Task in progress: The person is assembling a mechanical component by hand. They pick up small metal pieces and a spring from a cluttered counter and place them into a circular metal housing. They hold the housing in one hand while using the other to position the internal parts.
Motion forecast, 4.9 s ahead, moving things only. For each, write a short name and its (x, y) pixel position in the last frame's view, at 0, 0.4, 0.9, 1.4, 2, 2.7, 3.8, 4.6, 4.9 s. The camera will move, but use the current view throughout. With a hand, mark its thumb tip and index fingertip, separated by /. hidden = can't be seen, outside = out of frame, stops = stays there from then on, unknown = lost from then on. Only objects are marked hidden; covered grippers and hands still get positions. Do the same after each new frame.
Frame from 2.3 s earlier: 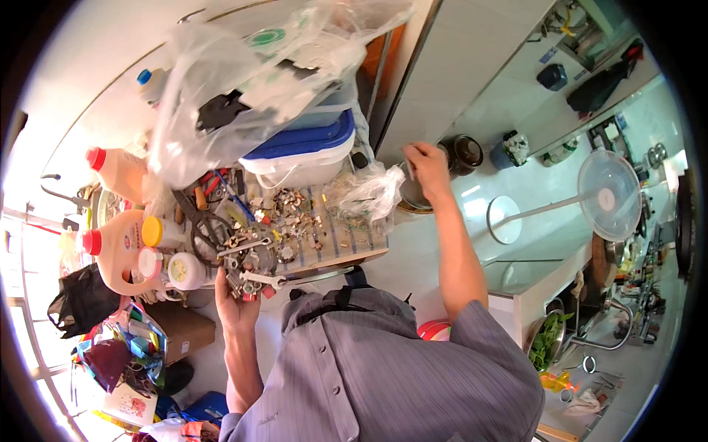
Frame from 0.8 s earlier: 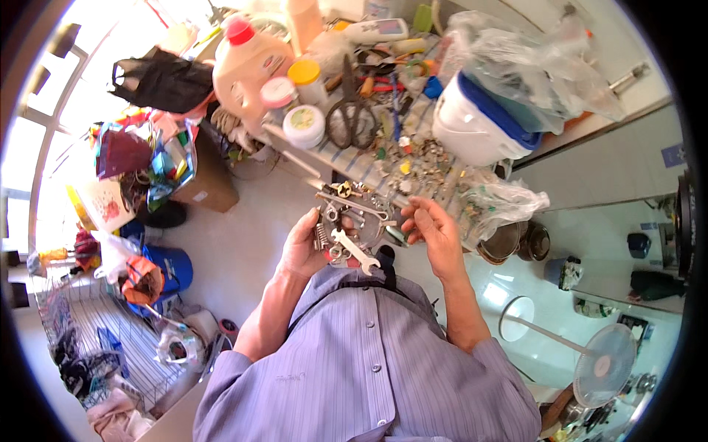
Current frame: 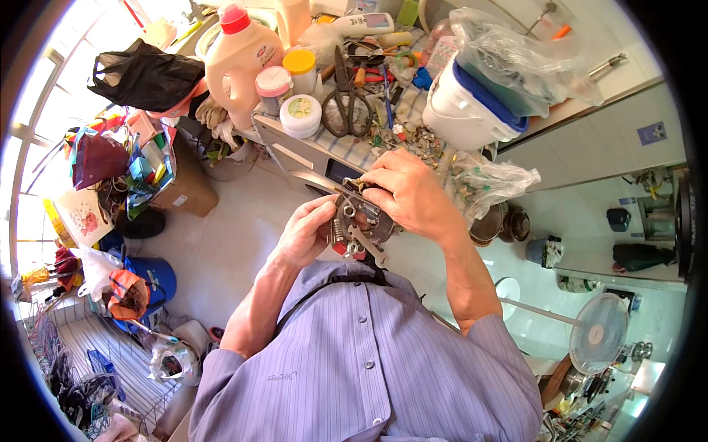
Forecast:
dark metal ring with wrenches, spring and nuts attached: (361, 221) (396, 206) (423, 187) (435, 181) (417, 177) (422, 177) (401, 182) (393, 175) (395, 174)
small thin metal pin: hidden hidden (436, 152) (463, 141) (494, 163) hidden hidden hidden hidden
left hand: (330, 201)/(354, 201) (374, 182)/(392, 183) (405, 165)/(417, 162) (416, 163)/(425, 164) (396, 158)/(406, 159) (397, 163)/(407, 160) (378, 168)/(397, 166) (369, 162)/(390, 162) (371, 162)/(390, 164)
right hand: (368, 194)/(367, 183) (408, 176)/(414, 169) (439, 155)/(444, 149) (462, 146)/(468, 140) (499, 154)/(496, 155) (564, 173)/(564, 165) (432, 163)/(435, 149) (435, 157)/(433, 142) (446, 151)/(437, 143)

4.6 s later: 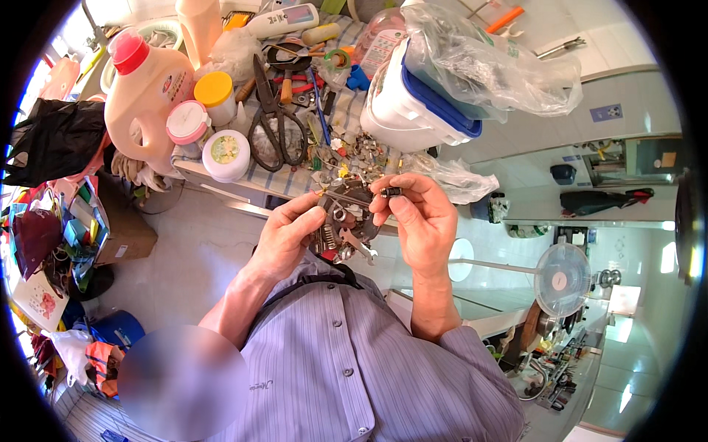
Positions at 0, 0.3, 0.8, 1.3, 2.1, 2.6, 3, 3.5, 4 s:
small black cylindrical part: (391, 192) (399, 187) (398, 191) (387, 197) (385, 202) (396, 214) (375, 220) stops
left hand: (320, 208)/(340, 197) (321, 207)/(341, 199) (321, 205)/(340, 193) (319, 205)/(338, 194) (316, 209)/(337, 202) (305, 204)/(328, 192) (302, 201)/(329, 194) stops
right hand: (396, 198)/(392, 178) (408, 191)/(395, 178) (409, 186)/(397, 186) (378, 204)/(385, 187) (375, 210)/(383, 193) (391, 219)/(396, 204) (372, 229)/(376, 214) (369, 231)/(373, 210) (374, 228)/(378, 218)

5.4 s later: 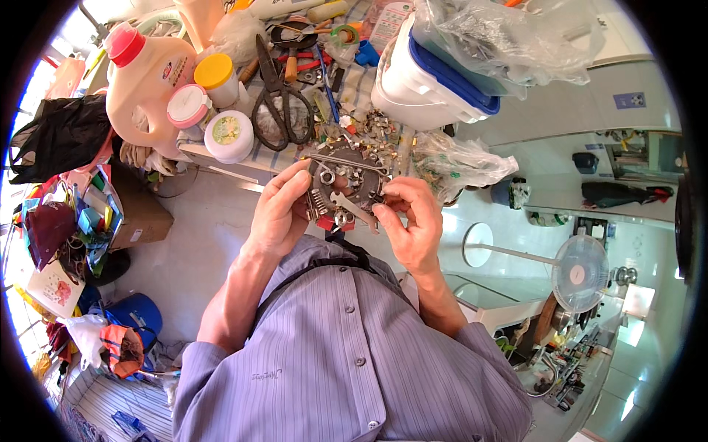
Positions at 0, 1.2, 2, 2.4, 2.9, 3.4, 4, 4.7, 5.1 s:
dark metal ring with wrenches, spring and nuts attached: (344, 181) (335, 178) (324, 183) (329, 183) (331, 184) (330, 190) (325, 196) (302, 193) (286, 194)
small black cylindrical part: (378, 199) (381, 191) (407, 186) (413, 187) (423, 189) (418, 194) (407, 200) (410, 183) (394, 180)
left hand: (302, 170)/(330, 166) (290, 167)/(318, 156) (282, 172)/(308, 162) (287, 173)/(312, 163) (289, 174)/(314, 166) (288, 181)/(315, 171) (283, 190)/(310, 177) (257, 195)/(283, 183) (245, 202)/(267, 184)
right hand: (377, 206)/(388, 188) (381, 200)/(386, 189) (397, 191)/(410, 181) (404, 188)/(416, 180) (409, 192)/(425, 179) (404, 197)/(418, 188) (393, 205)/(414, 190) (408, 187)/(411, 175) (392, 187)/(394, 175)

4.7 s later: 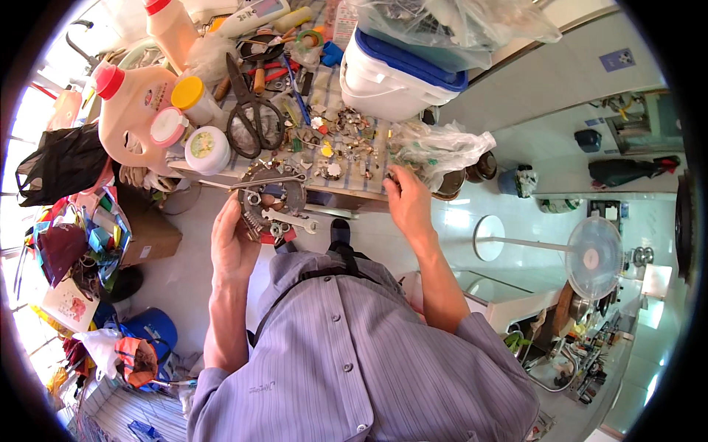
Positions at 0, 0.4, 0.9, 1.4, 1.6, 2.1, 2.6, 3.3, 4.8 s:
dark metal ring with wrenches, spring and nuts attached: (273, 197) (260, 199) (245, 205) (245, 201) (245, 203) (243, 206) (253, 204) (275, 204) (314, 208)
small black cylindrical part: (391, 177) (372, 175) hidden hidden hidden hidden hidden hidden hidden
left hand: (230, 201)/(256, 188) (221, 209)/(243, 191) (207, 218)/(227, 200) (207, 214)/(227, 196) (206, 215)/(227, 196) (203, 220)/(223, 201) (212, 215)/(234, 197) (230, 213)/(253, 192) (269, 224)/(288, 195)
right hand: (388, 181)/(391, 169) (370, 183)/(371, 171) (331, 178)/(336, 161) (334, 169)/(338, 159) (318, 167)/(322, 156) (321, 156)/(323, 151) (327, 155)/(335, 152) (297, 174)/(293, 157) (325, 193)/(320, 157)

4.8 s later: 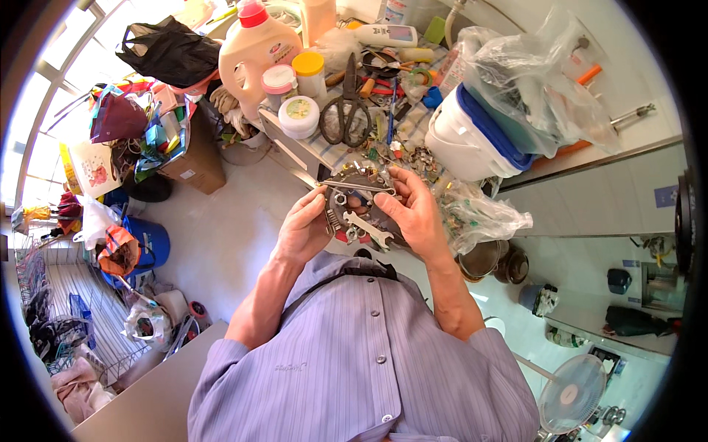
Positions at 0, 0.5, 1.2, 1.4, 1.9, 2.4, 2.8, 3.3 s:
dark metal ring with wrenches, spring and nuts attached: (361, 206) (383, 212) (380, 216) (369, 208) (350, 202) (343, 194) (347, 190) (346, 185)
left hand: (319, 195)/(346, 184) (343, 203)/(369, 194) (346, 205)/(372, 198) (333, 196)/(362, 191) (316, 187)/(342, 182) (314, 184)/(339, 179) (316, 182)/(338, 178) (315, 177)/(337, 171)
right hand: (377, 197)/(386, 170) (404, 209)/(416, 185) (404, 203)/(412, 188) (395, 188)/(404, 175) (375, 170)/(380, 170) (363, 174)/(375, 170) (373, 167)/(376, 165) (382, 176)/(386, 172)

